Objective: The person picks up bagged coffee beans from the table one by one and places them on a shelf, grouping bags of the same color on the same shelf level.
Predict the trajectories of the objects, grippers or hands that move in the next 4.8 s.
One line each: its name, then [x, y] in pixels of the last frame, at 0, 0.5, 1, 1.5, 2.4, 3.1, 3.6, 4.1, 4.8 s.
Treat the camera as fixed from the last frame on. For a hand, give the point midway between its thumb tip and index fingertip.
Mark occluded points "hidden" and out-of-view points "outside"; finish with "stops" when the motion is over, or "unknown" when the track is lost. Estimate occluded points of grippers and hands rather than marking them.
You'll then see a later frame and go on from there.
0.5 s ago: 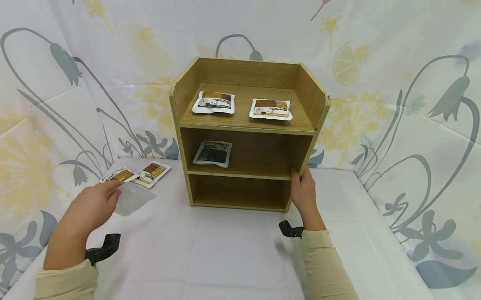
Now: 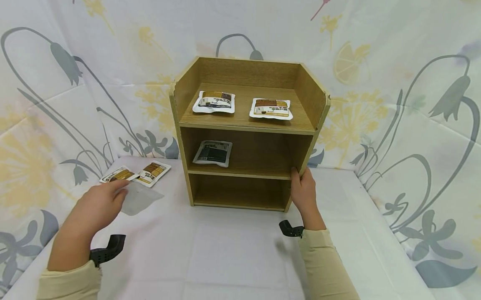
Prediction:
green and white coffee bag: [140, 198] [147, 198] [160, 200] [178, 199] [203, 196] [223, 195] [235, 186] [243, 177] [249, 167]
left hand: [132, 188] [142, 187] [156, 189] [172, 190] [196, 189] [218, 188] [228, 180] [234, 172] [240, 163]

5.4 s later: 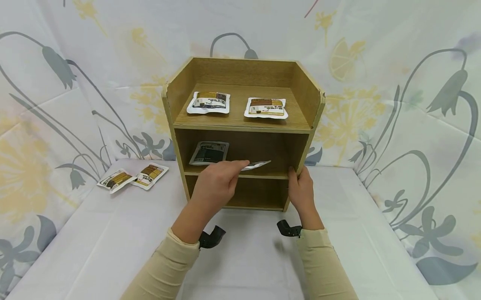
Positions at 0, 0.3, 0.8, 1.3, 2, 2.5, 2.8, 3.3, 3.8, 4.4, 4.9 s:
green and white coffee bag: [253, 165] [255, 170] [256, 169] [256, 164] [257, 157] stops
left hand: [245, 166] [255, 175] [260, 179] [261, 176] [262, 169] [265, 166] [264, 166] [259, 166] [251, 168] [235, 174] [219, 179]

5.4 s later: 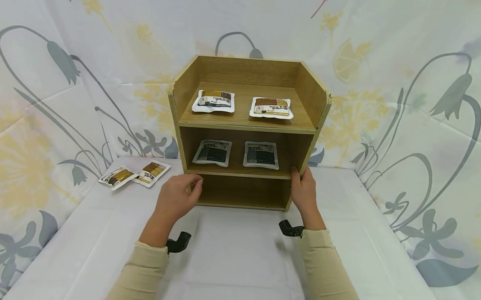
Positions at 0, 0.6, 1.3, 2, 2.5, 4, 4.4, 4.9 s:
left hand: [204, 182] [190, 181] [178, 179] [169, 179] [163, 179] [154, 182] stops

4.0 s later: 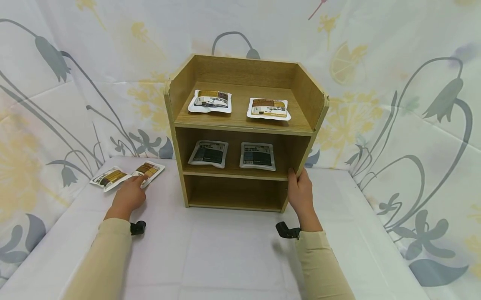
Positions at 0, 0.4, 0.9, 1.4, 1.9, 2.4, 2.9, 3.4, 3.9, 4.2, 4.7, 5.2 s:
brown, yellow and white coffee bag: [147, 173] [147, 173] [147, 173] [147, 172] [147, 171] [148, 172] [151, 172] [152, 174] [152, 177] [151, 178] [151, 180] [152, 182]
left hand: [148, 183] [147, 184] [146, 182] [148, 182] [145, 179] [152, 181] [156, 181] [160, 182] [158, 185] [156, 183] [156, 183] [153, 181]

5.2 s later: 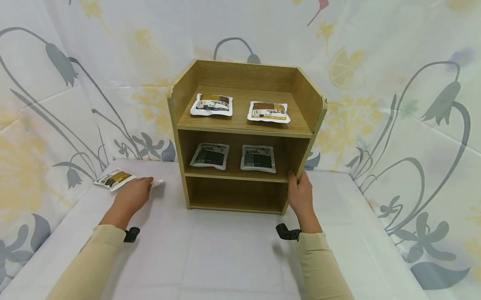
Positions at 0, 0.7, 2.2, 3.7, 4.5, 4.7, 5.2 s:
brown, yellow and white coffee bag: [155, 182] [155, 188] [168, 198] [205, 199] [217, 200] stops
left hand: [155, 183] [154, 186] [167, 200] [203, 199] [215, 200] stops

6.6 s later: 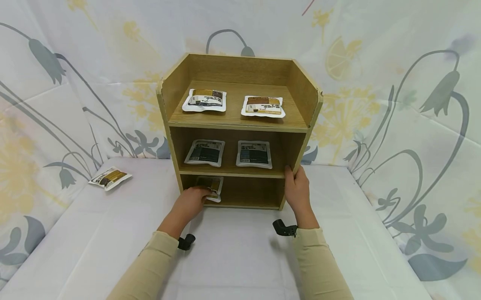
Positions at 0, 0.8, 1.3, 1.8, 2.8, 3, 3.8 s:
left hand: [212, 196] [211, 197] [209, 200] [198, 204] [162, 193] [156, 189] [139, 182]

